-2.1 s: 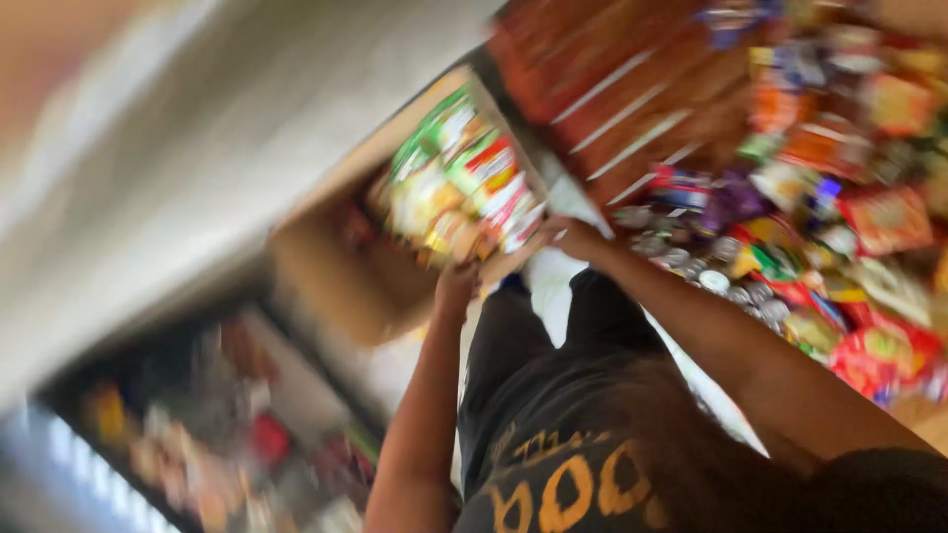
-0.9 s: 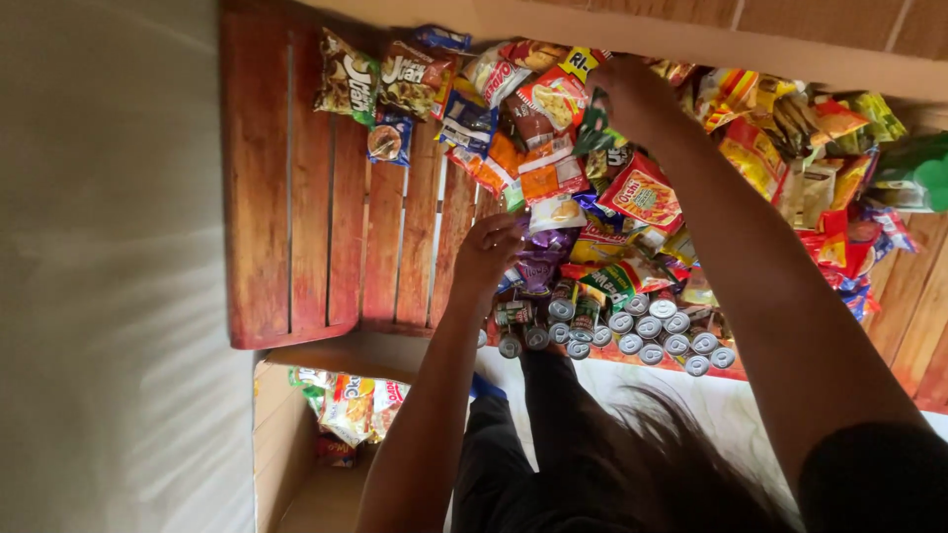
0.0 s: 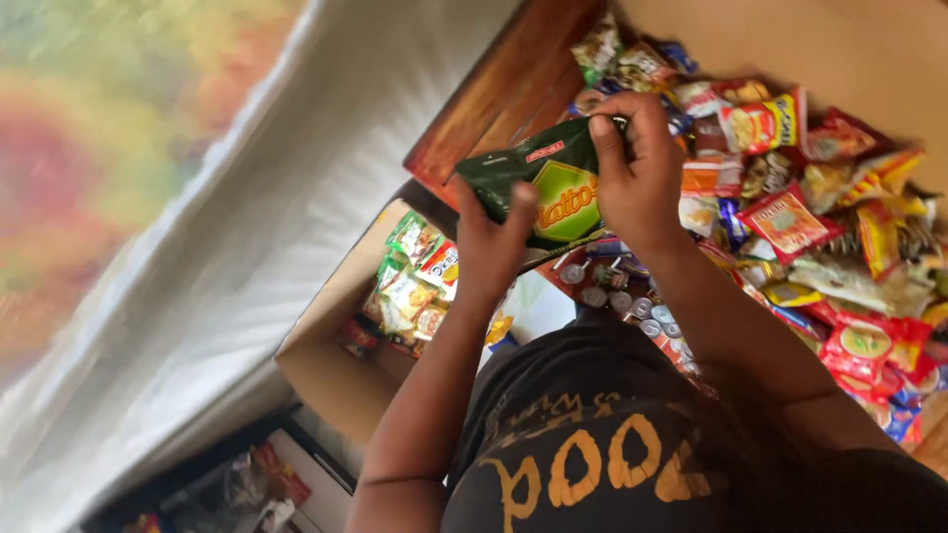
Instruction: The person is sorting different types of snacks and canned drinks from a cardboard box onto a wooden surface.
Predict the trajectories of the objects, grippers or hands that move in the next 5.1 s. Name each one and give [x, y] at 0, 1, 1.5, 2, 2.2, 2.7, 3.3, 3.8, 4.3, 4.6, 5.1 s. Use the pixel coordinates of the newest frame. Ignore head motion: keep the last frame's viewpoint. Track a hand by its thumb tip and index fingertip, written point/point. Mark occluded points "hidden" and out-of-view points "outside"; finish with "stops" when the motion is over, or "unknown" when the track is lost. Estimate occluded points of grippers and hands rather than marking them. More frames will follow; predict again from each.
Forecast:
dark green Piattos chip bag: [544, 185] [275, 380] [231, 460] [246, 420] [222, 436] [196, 457] [218, 432] [243, 420] [150, 503] [131, 525] outside
left hand: [527, 185]/[499, 167] [440, 273]/[403, 229] [360, 244]/[354, 243] [338, 257]/[349, 271] [328, 256]/[351, 271] [313, 258]/[333, 268] [400, 251]/[392, 217] [416, 271]/[377, 219] [415, 313]/[352, 243] [410, 317]/[347, 246] [397, 358]/[346, 284]
right hand: [597, 117]/[604, 113] [486, 245]/[469, 213] [462, 283]/[465, 261] [489, 225]/[478, 205] [481, 259]/[465, 216] [494, 250]/[485, 243] [474, 299]/[448, 296] [496, 260]/[465, 187] [503, 285]/[466, 200] [506, 301]/[468, 208] [527, 294]/[488, 205]

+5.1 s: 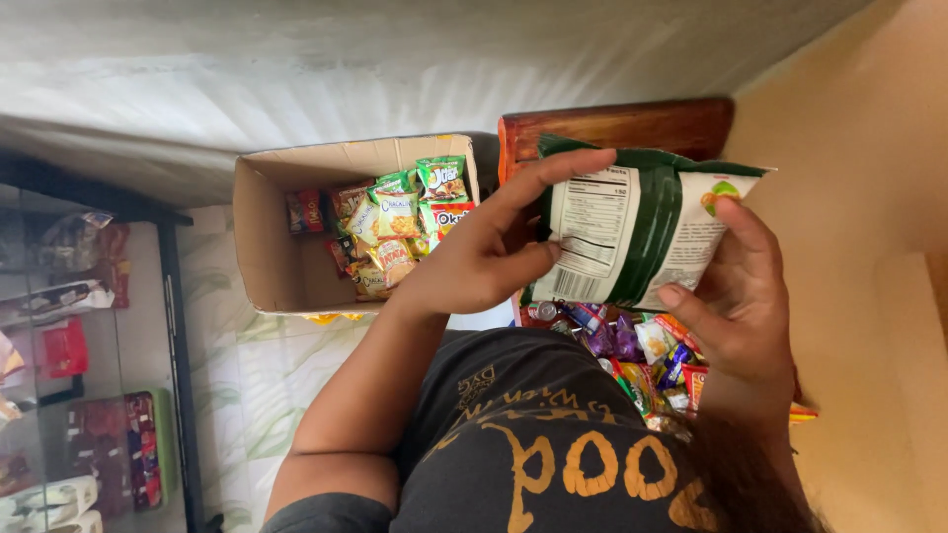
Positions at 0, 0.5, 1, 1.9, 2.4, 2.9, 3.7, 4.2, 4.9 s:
dark green Piattos chip bag: [640, 227] [640, 212] [610, 180] [590, 185] [568, 233] [588, 239] [603, 226] [617, 200] [613, 192]
left hand: [553, 259]/[596, 166] [586, 252]/[578, 124] [580, 221]/[528, 98] [571, 225]/[499, 81] [587, 195]/[594, 148] [549, 156]/[539, 145] [560, 153]/[547, 144] [567, 177]/[542, 196] [558, 171]/[544, 185]
right hand: [663, 293]/[719, 203] [675, 279]/[727, 189] [647, 277]/[712, 175] [665, 251]/[663, 233] [636, 282]/[631, 267] [681, 254]/[694, 235] [669, 237]/[692, 242] [705, 214]/[697, 217] [695, 207]/[693, 211]

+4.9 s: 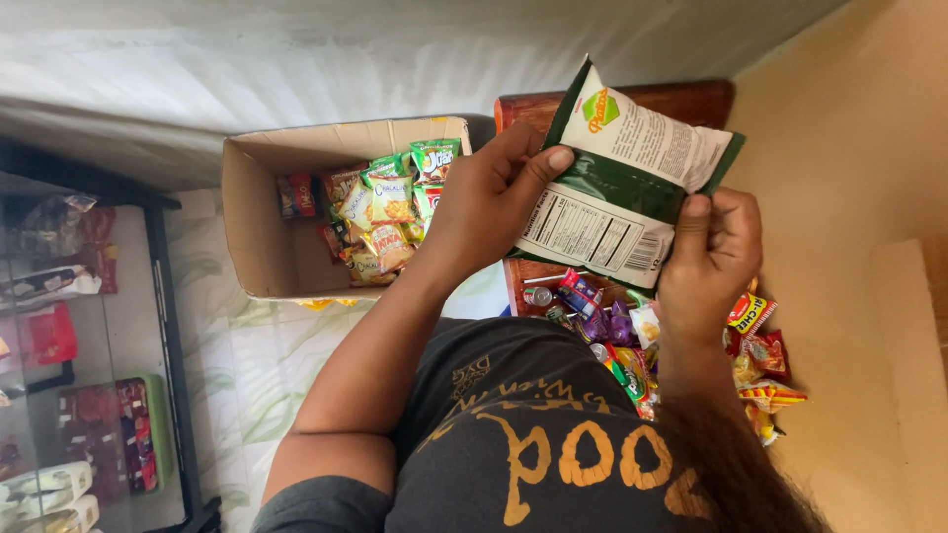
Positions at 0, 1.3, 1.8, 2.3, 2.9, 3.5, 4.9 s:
dark green Piattos chip bag: [619, 179] [567, 166] [493, 179] [429, 244] [404, 182] [383, 167] [383, 167]
red and yellow Ri-Chee snack bag: [748, 311] [748, 311] [748, 311] [748, 311] [748, 311] [748, 311] [680, 249]
left hand: [565, 156]/[549, 170] [525, 168]/[498, 126] [461, 190]/[433, 139] [413, 221]/[394, 204] [389, 198]/[372, 179] [468, 206]/[469, 196] [684, 248]/[688, 235]
right hand: [698, 198]/[696, 202] [585, 223]/[620, 145] [513, 193]/[521, 141] [444, 214]/[444, 197] [425, 181]/[427, 155] [491, 216]/[493, 208] [688, 255]/[705, 242]

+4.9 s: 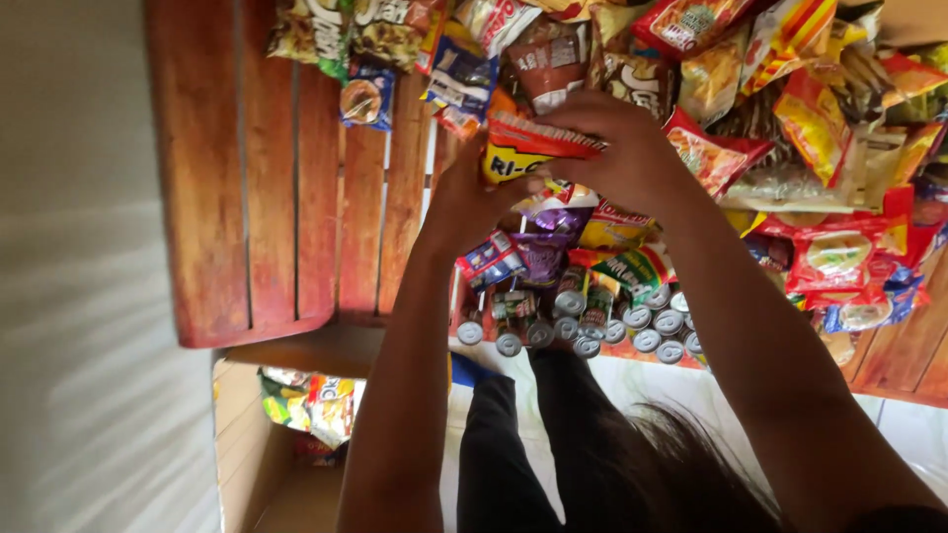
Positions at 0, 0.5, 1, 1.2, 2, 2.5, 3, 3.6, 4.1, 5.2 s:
red and yellow Ri-Chee snack bag: [533, 154] outside outside outside outside outside outside outside outside outside
left hand: [529, 175]/[510, 136] outside outside outside outside outside outside unknown
right hand: [546, 176]/[536, 131] [414, 504]/[411, 476] outside outside outside outside outside outside outside outside

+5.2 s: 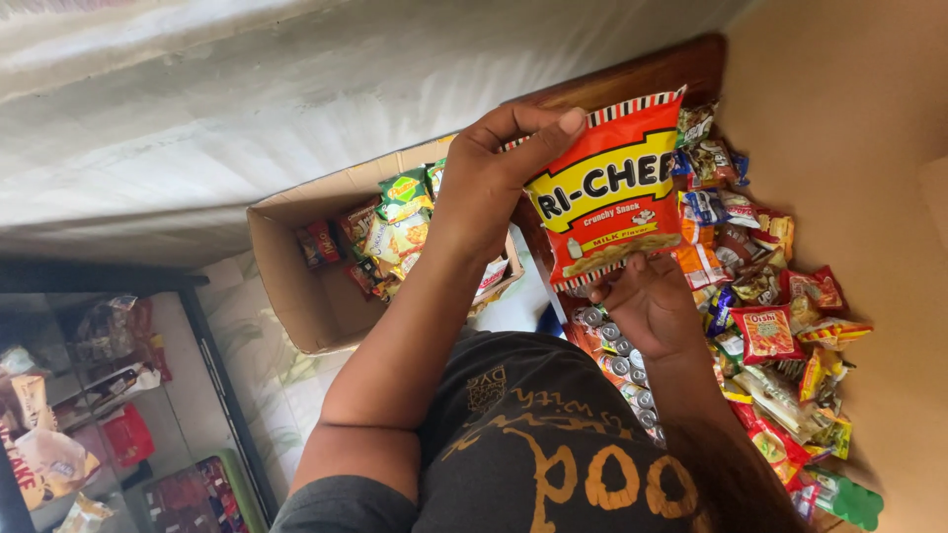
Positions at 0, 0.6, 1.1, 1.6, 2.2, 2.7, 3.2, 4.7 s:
red and yellow Ri-Chee snack bag: [607, 190] [644, 175] [607, 192] [603, 174] [593, 183] [593, 188] stops
left hand: [570, 117]/[568, 133] [580, 124]/[581, 121] [598, 143]/[607, 142] [584, 138]/[591, 131] [543, 116]/[556, 122] [545, 118]/[563, 128] stops
right hand: [640, 259]/[626, 232] [685, 244]/[693, 207] [612, 272]/[613, 270] [642, 257]/[622, 255] [600, 269]/[590, 256] [603, 272]/[591, 260] [586, 283]/[585, 270] [623, 265]/[604, 261]

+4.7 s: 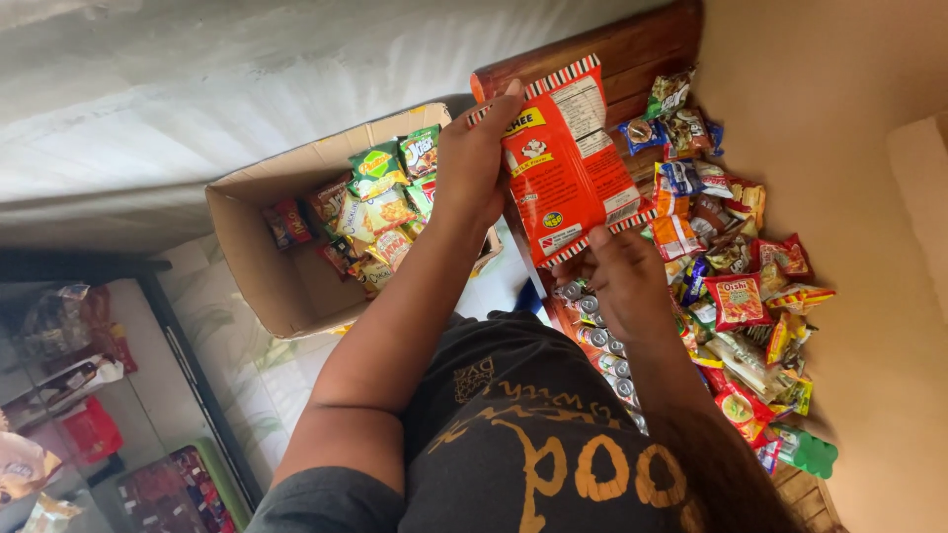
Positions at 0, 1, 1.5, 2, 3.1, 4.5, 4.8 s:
red and yellow Ri-Chee snack bag: [566, 163] [564, 162] [564, 164] [569, 168] [568, 170] [585, 196] [586, 199]
left hand: [511, 87]/[526, 100] [507, 87]/[520, 102] [504, 94]/[516, 105] [509, 99]/[522, 111] [553, 117]/[538, 94] [573, 105]/[574, 101] [574, 107]/[572, 114]
right hand: [595, 237]/[576, 234] [567, 251]/[571, 225] [565, 252]/[568, 230] [564, 253]/[567, 232] [618, 219]/[625, 203] [686, 202]/[656, 205] [682, 206]/[654, 213]

